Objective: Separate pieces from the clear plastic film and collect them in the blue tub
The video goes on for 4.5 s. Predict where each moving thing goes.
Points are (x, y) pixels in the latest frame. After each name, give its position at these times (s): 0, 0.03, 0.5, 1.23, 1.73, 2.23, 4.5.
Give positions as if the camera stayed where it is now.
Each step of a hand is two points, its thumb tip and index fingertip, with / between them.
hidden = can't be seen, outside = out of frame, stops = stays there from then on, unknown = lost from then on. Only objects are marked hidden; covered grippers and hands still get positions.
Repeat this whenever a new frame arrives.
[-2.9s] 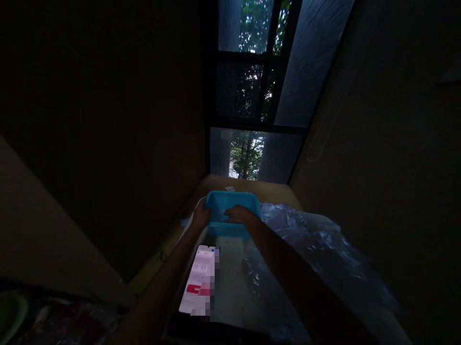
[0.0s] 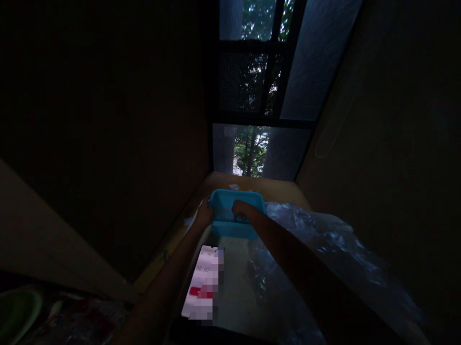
blue plastic tub: (236, 213) (236, 213) (235, 212) (222, 207) stops
left hand: (213, 207)/(214, 196) (213, 207)/(214, 196) (210, 201)/(214, 194) (257, 208)/(261, 201) (273, 225)/(272, 218) (271, 220)/(269, 215) (269, 220)/(265, 210)

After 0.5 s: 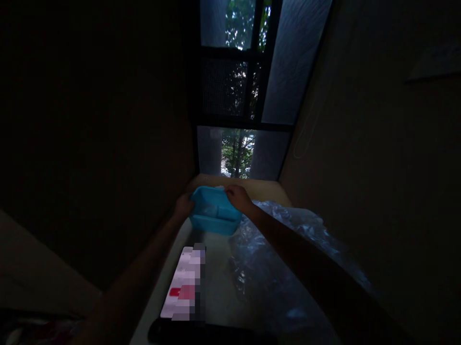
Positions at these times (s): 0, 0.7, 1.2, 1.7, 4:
blue plastic tub: (215, 211) (203, 207) stops
left hand: (192, 203)/(197, 195) (235, 205)/(240, 198) (253, 222)/(253, 215) (251, 217)/(250, 213) (249, 217)/(245, 208)
right hand: (228, 193)/(224, 194) (279, 224)/(272, 217) (274, 228)/(269, 220) (269, 228)/(266, 225) (296, 218)/(293, 215)

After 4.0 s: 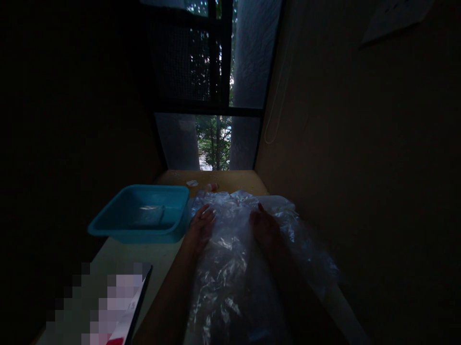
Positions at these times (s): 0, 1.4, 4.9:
left hand: (211, 217)/(208, 206) (224, 224)/(219, 211) (205, 212)/(209, 202)
right hand: (264, 209)/(261, 206) (274, 210)/(261, 203) unknown

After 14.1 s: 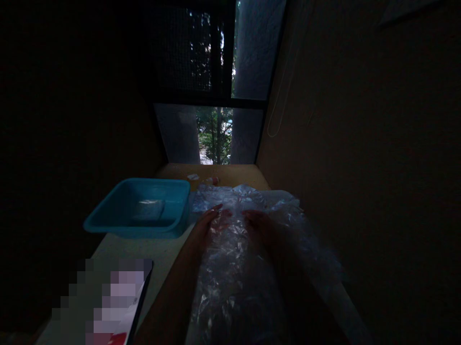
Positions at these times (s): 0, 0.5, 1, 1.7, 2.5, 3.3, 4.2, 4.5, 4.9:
left hand: (219, 212)/(221, 206) (222, 215)/(224, 209) (222, 215)/(223, 207) (219, 215)/(220, 205) (222, 216)/(221, 215) (226, 216)/(224, 209) (219, 216)/(219, 206) (218, 217)/(218, 205) (219, 220)/(222, 212)

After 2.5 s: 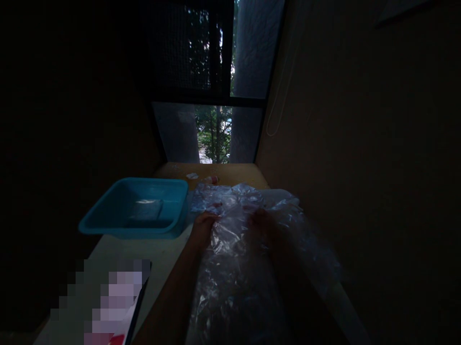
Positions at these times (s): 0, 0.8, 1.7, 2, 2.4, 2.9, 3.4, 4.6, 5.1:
left hand: (220, 216)/(219, 215) (225, 216)/(222, 208) (218, 216)/(218, 206) (217, 216)/(217, 205) (218, 220)/(220, 212) (223, 217)/(223, 206) (221, 217)/(220, 200) (216, 221)/(212, 227) (213, 216)/(210, 220)
right hand: (250, 214)/(249, 216) (250, 212)/(244, 209) (247, 224)/(242, 212) (250, 216)/(245, 205) (253, 217)/(246, 213) (248, 221)/(244, 212) (249, 222)/(243, 209) (254, 215)/(252, 217) (250, 216)/(246, 206)

